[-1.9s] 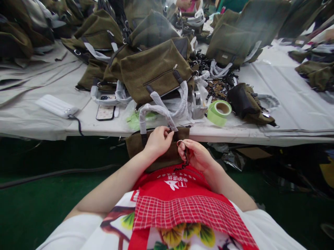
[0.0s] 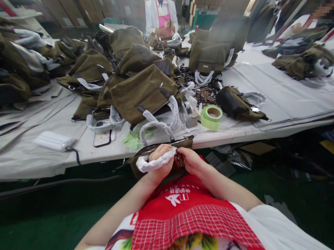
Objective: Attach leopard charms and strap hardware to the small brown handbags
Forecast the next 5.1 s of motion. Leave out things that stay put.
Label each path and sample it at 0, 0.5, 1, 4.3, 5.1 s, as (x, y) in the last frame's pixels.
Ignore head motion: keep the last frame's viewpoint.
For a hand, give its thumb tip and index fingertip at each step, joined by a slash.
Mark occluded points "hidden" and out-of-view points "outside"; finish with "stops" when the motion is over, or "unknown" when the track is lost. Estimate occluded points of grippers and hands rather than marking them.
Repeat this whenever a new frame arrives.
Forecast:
olive-brown handbag with white-wrapped handles: (161, 161) (162, 162) (170, 155) (242, 98) (242, 98)
olive-brown handbag with white-wrapped handles: (145, 94) (145, 94) (145, 94) (145, 94) (129, 92)
right hand: (176, 150)/(176, 152) (176, 152)/(176, 156) (176, 154)/(176, 157) (279, 87)/(286, 88) (159, 95)/(165, 100)

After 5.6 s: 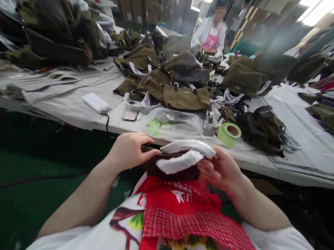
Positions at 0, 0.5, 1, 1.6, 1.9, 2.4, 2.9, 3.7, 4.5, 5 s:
olive-brown handbag with white-wrapped handles: (171, 164) (182, 159) (176, 162) (173, 160) (174, 158) (174, 161) (172, 162) (168, 165) (167, 164) (166, 163)
left hand: (159, 154)/(153, 147) (169, 155)/(167, 157) (172, 150)/(170, 152) (169, 150)/(171, 153) (165, 144)/(165, 148) (169, 145)/(169, 148) (170, 146)/(169, 148) (166, 150)/(167, 151) (163, 150)/(162, 150) (163, 150)/(163, 150)
right hand: (203, 150)/(206, 158) (207, 152)/(210, 146) (192, 164)/(185, 163) (169, 166)/(172, 159) (165, 175)/(169, 177) (162, 159)/(164, 162) (165, 157)/(165, 163) (163, 135)/(164, 137) (155, 121)/(156, 122) (155, 127)/(156, 125)

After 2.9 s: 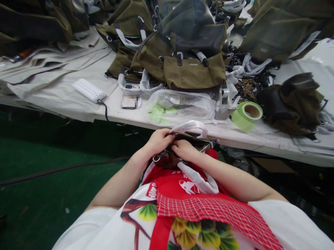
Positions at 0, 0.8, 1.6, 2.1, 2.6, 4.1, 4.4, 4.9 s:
olive-brown handbag with white-wrapped handles: (180, 151) (174, 155) (173, 153) (172, 152) (172, 151) (175, 150) (175, 149) (177, 152)
left hand: (176, 135)/(175, 137) (172, 139)/(173, 140) (169, 140)/(168, 139) (169, 139)/(169, 139) (169, 139)/(167, 140) (174, 134)/(173, 133) (175, 134)/(174, 133) (177, 136)/(177, 136)
right hand: (171, 147)/(172, 153) (167, 125)/(168, 127) (157, 107)/(158, 108) (158, 113)/(159, 111) (155, 112)/(155, 112) (174, 141)/(171, 140) (176, 141)/(173, 139) unknown

